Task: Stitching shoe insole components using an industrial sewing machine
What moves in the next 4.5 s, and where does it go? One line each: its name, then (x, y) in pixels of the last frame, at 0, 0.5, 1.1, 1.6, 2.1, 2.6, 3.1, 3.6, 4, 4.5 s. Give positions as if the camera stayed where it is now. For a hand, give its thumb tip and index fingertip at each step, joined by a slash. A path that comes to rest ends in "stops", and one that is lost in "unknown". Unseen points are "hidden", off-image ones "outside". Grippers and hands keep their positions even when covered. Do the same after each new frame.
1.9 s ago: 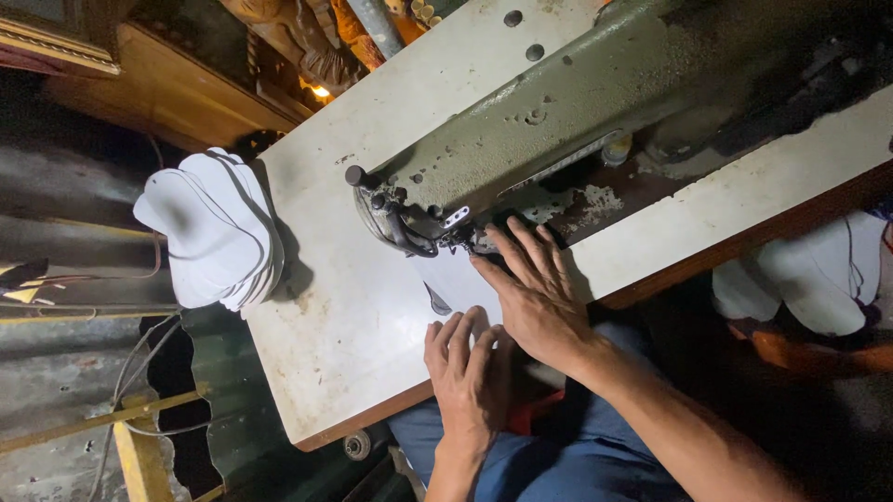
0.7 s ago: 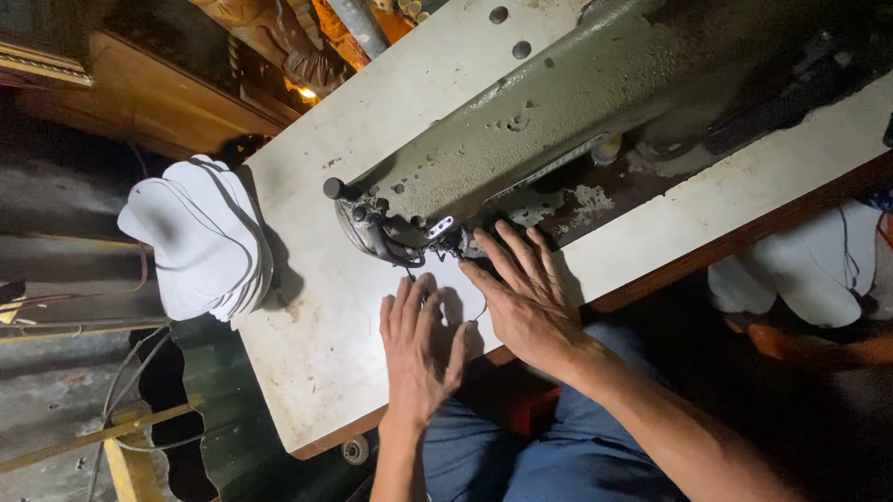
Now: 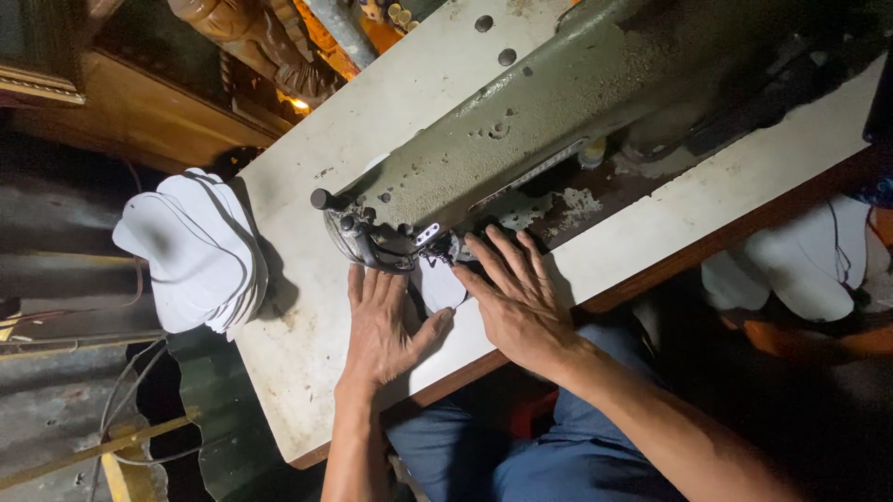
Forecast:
white shoe insole: (421, 251) (414, 234) (399, 221) (383, 228) (348, 263) (398, 333) (439, 325) (455, 316) (448, 314) (447, 307)
left hand: (450, 318)/(413, 253) (438, 307)/(416, 259) (435, 294)/(409, 239) (429, 288)/(399, 235) (426, 311)/(376, 277) (470, 361)/(428, 324) (475, 396)/(452, 358) (498, 392)/(492, 364) (496, 379)/(486, 358) (487, 368)/(466, 348)
right hand: (483, 296)/(459, 273) (481, 295)/(458, 271) (452, 310)/(447, 272) (448, 320)/(445, 276) (448, 319)/(443, 276) (457, 308)/(442, 274) (460, 300)/(447, 266) (478, 300)/(446, 274) (479, 306)/(447, 283) (479, 311)/(448, 294)

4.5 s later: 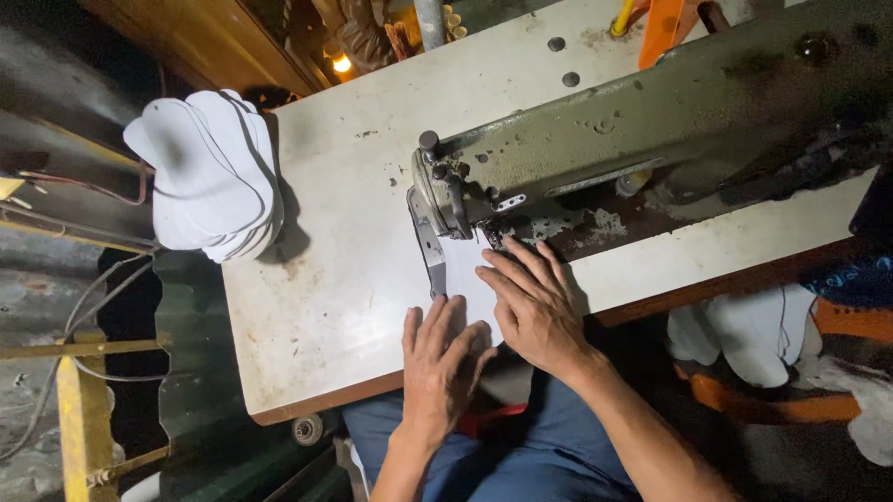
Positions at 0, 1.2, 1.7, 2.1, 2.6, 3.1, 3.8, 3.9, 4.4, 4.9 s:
white shoe insole: (472, 283) (467, 261) (462, 249) (454, 229) (450, 208) (441, 197) (421, 202) (419, 197) (402, 213) (400, 280)
left hand: (495, 350)/(481, 326) (479, 323)/(459, 288) (481, 315)/(458, 278) (471, 298)/(452, 266) (463, 284)/(446, 252) (462, 274)/(436, 242) (468, 271)/(436, 221) (464, 269)/(434, 235) (453, 261)/(418, 242) (464, 309)/(430, 269)
right hand: (503, 293)/(478, 270) (477, 332)/(473, 299) (489, 289)/(488, 260) (480, 283)/(492, 245) (476, 286)/(487, 242) (475, 286)/(484, 240) (495, 309)/(500, 270) (516, 347)/(519, 307) (707, 363)/(722, 353) (743, 359)/(787, 350)

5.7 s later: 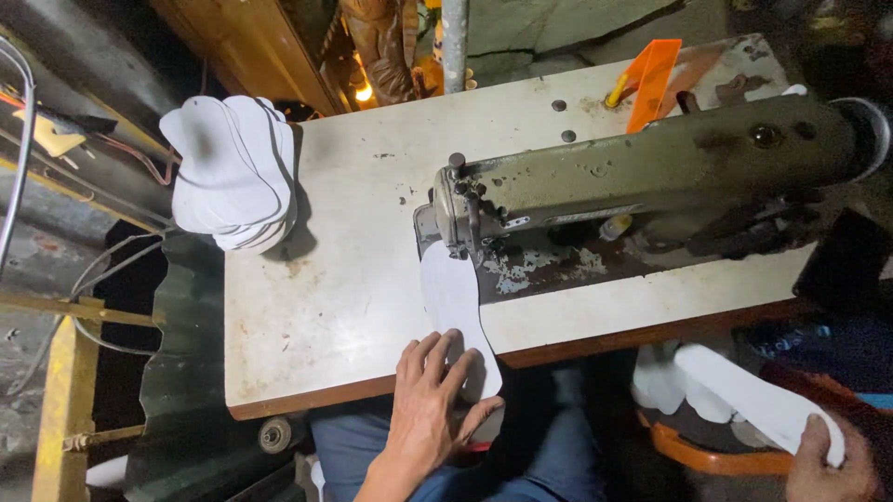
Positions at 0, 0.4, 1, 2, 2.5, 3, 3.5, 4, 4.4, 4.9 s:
white shoe insole: (458, 314) (452, 316) (458, 313) (449, 283) (446, 279) (450, 273) (450, 268) (449, 261) (449, 253) (445, 242)
white shoe insole: (760, 402) (703, 415) (577, 444) (578, 337) (564, 345) (572, 351) (576, 355) (579, 364) (571, 374) (546, 383)
left hand: (500, 399)/(472, 354) (490, 400)/(463, 341) (484, 396)/(463, 338) (482, 367)/(455, 317) (480, 360)/(456, 312) (503, 342)/(480, 309) (506, 330)/(485, 308) (494, 324)/(480, 309) (484, 319)/(475, 305) (466, 311)/(474, 298)
right hand: (817, 420)/(823, 418) (778, 414)/(780, 409) (643, 451)/(631, 430) (586, 417)/(633, 365) (566, 428)/(606, 380) (596, 418)/(620, 385) (603, 425)/(626, 389) (606, 436)/(632, 397) (600, 451)/(623, 405) (573, 458)/(596, 410)

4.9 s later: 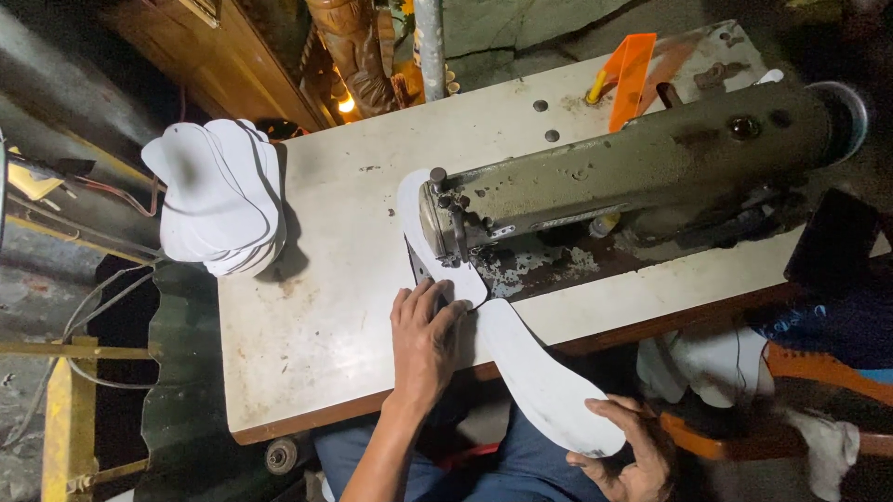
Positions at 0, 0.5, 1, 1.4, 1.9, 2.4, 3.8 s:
white shoe insole: (431, 248) (431, 235) (427, 225) (423, 219) (421, 211) (409, 199) (378, 189)
white shoe insole: (541, 381) (528, 380) (506, 366) (508, 367) (499, 353) (486, 341) (466, 323)
left hand: (458, 315)/(464, 302) (447, 314)/(453, 298) (465, 324)/(456, 302) (467, 317)/(453, 287) (455, 309)/(437, 281) (438, 303)/(436, 279) (399, 260)/(383, 235)
right hand: (572, 454)/(592, 405) (551, 454)/(573, 401) (525, 444)/(548, 391) (526, 444)/(551, 394) (515, 427)/(542, 379) (499, 413)/(527, 368) (500, 402)/(505, 366)

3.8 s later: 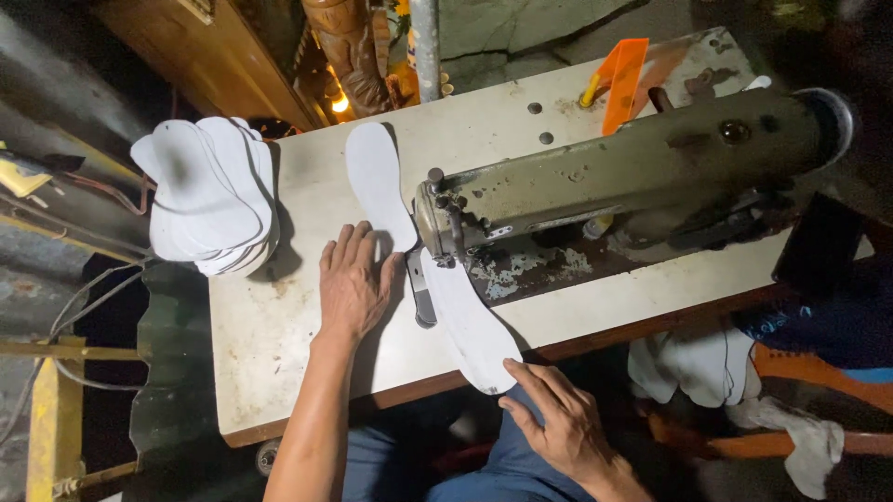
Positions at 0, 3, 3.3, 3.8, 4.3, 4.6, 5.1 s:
white shoe insole: (380, 185) (167, 173) stops
white shoe insole: (467, 321) (454, 283) (457, 267) (450, 261) (445, 246) (441, 236) (429, 231)
left hand: (400, 257)/(383, 232) (462, 338)/(442, 285) (466, 329)/(439, 273) (459, 320)/(429, 269) (451, 312)/(434, 256) (450, 304)/(432, 247) (450, 300)/(423, 255)
right hand: (501, 400)/(506, 364) (551, 412)/(560, 387) (503, 332)/(507, 302) (484, 318)/(488, 285) (478, 319)/(484, 282) (475, 309)/(478, 273) (476, 304)/(475, 274)

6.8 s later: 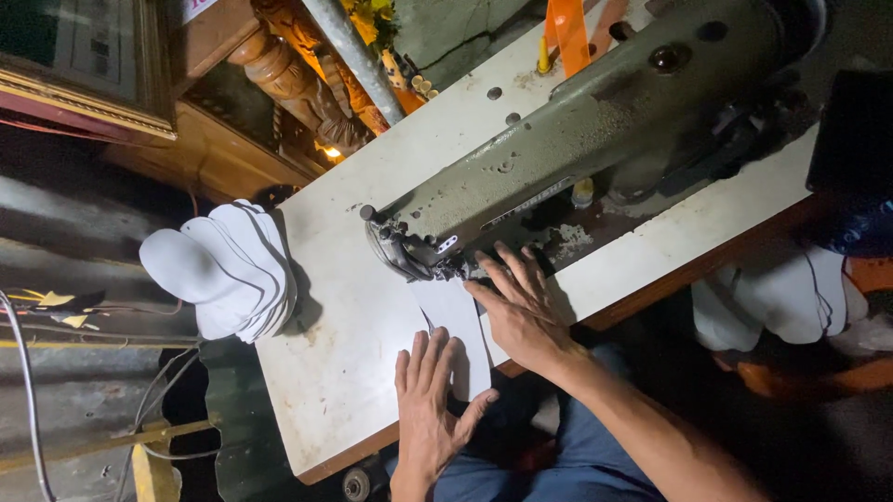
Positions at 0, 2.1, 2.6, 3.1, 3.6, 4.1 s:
white shoe insole: (455, 332) (456, 300) (459, 300) (455, 295) (418, 260) (411, 266)
right hand: (501, 306)/(467, 285) (481, 362)/(470, 297) (482, 340)/(470, 296) (474, 331)/(467, 291) (478, 311)/(469, 289) (477, 311)/(472, 287)

